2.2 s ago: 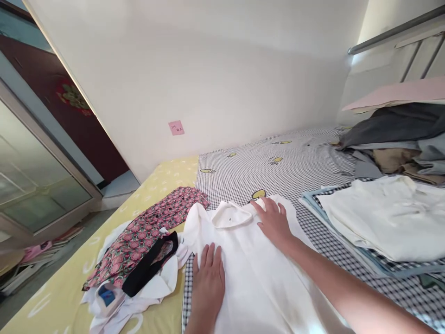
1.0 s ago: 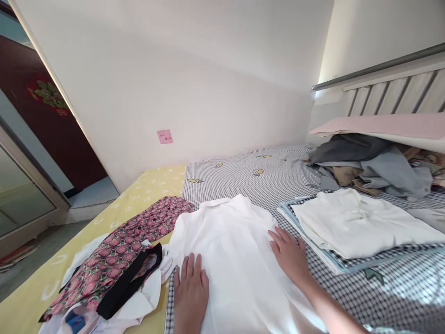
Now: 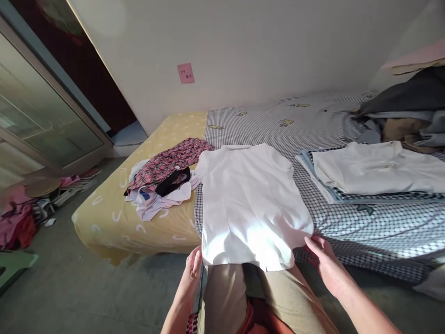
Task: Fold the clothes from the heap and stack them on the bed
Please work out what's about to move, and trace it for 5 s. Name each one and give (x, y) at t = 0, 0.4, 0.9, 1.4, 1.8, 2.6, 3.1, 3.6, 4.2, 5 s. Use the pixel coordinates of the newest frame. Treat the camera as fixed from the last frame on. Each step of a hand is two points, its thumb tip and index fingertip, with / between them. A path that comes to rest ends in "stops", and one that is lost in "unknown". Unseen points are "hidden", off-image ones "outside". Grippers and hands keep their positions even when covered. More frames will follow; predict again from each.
white collared short-sleeve shirt: (247, 199) (248, 198) (250, 198) (247, 200) (246, 205) (246, 201) (245, 199) (241, 197) (248, 203) (254, 209)
left hand: (199, 248)/(203, 247) (202, 243)/(200, 242) (200, 245)/(195, 251) (198, 246)/(189, 257) (196, 246)/(186, 260) unknown
right hand: (306, 235)/(307, 235) (316, 236)/(312, 231) (317, 234)/(315, 229) (321, 239)/(321, 236) (320, 241)/(320, 237) (330, 238)/(328, 239) (238, 186)/(235, 178) (261, 165)/(266, 159) (277, 180)/(274, 172) (240, 193)/(237, 184)

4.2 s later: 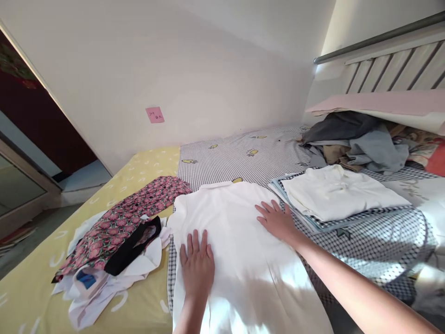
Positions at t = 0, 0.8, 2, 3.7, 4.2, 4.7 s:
white collared short-sleeve shirt: (236, 252) (244, 261) (236, 254) (243, 258) (248, 254) (254, 266)
left hand: (205, 247)/(204, 232) (210, 247)/(206, 233) (174, 220)/(169, 223) unknown
right hand: (260, 216)/(255, 207) (225, 241)/(220, 229) (224, 241)/(218, 230) (210, 237)/(207, 237) (230, 214)/(216, 205) (246, 248)/(238, 239)

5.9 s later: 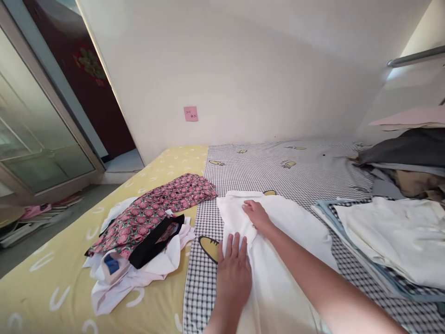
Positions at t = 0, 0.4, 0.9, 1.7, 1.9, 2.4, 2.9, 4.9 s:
white collared short-sleeve shirt: (275, 269) (277, 267) (276, 266) (276, 272) (275, 276) (273, 277) (271, 267) (292, 302)
left hand: (241, 257)/(246, 238) (243, 255)/(240, 233) (242, 254)/(241, 235) (239, 251)/(239, 234) (240, 251)/(239, 233) (233, 244)/(228, 233) (225, 212)/(218, 211) outside
right hand: (244, 207)/(243, 205) (248, 201)/(251, 208) (250, 203)/(248, 194) (246, 232)/(239, 218) (257, 250)/(251, 233) (258, 244)/(258, 225) (263, 243)/(258, 229) (267, 244)/(263, 231)

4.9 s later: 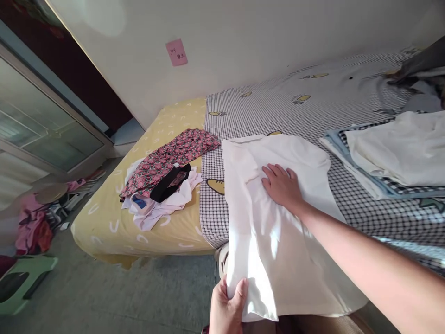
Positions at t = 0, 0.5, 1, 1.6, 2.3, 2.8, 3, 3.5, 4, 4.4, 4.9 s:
white collared short-sleeve shirt: (282, 212) (279, 212) (279, 211) (270, 203) (272, 199) (269, 195) (263, 195) (264, 197) (268, 205) (266, 203) (265, 202)
right hand: (265, 177)/(262, 168) (265, 177)/(263, 168) (265, 177)/(262, 167) (262, 176)/(259, 166) (334, 165)/(331, 164) (300, 146)/(303, 145) (268, 155)/(263, 149) (290, 162)/(282, 158) unknown

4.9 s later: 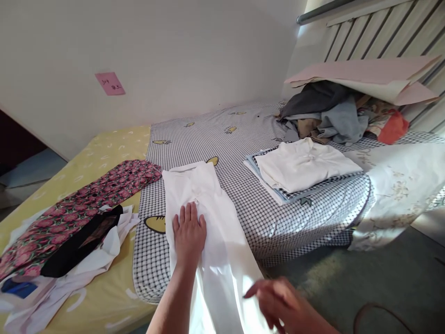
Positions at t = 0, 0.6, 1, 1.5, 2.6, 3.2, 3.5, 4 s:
left hand: (199, 217)/(192, 204) (200, 217)/(193, 204) (200, 217)/(193, 204) (201, 217)/(193, 204) (199, 217)/(193, 205) (199, 218)/(193, 205) (179, 220)/(184, 209) outside/(169, 325)
right hand: (253, 293)/(245, 300) (250, 274)/(251, 277) (254, 280)/(254, 278) (257, 275)/(255, 276) (250, 230)/(242, 217) (216, 222)/(212, 209) (216, 220)/(212, 208) (278, 264)/(258, 253)

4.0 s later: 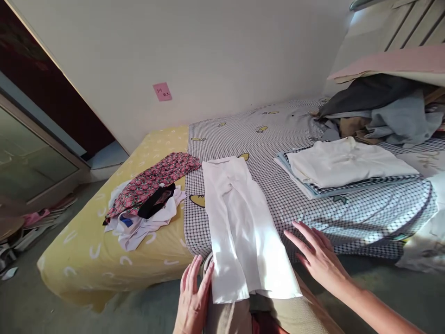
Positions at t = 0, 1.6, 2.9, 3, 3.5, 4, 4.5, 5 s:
white collared short-sleeve shirt: (240, 218) (245, 239) (237, 212) stops
left hand: (197, 283)/(210, 264) (236, 291)/(244, 273) (205, 177)/(206, 172) (202, 180)/(202, 172) (227, 204)/(226, 192) (227, 203)/(225, 192) (206, 193)/(206, 186) (208, 192)/(205, 185)
right hand: (302, 245)/(284, 230) (289, 249)/(279, 230) (243, 172)/(237, 167) (243, 173)/(237, 165) (231, 192)/(227, 183) (231, 193)/(229, 185) stops

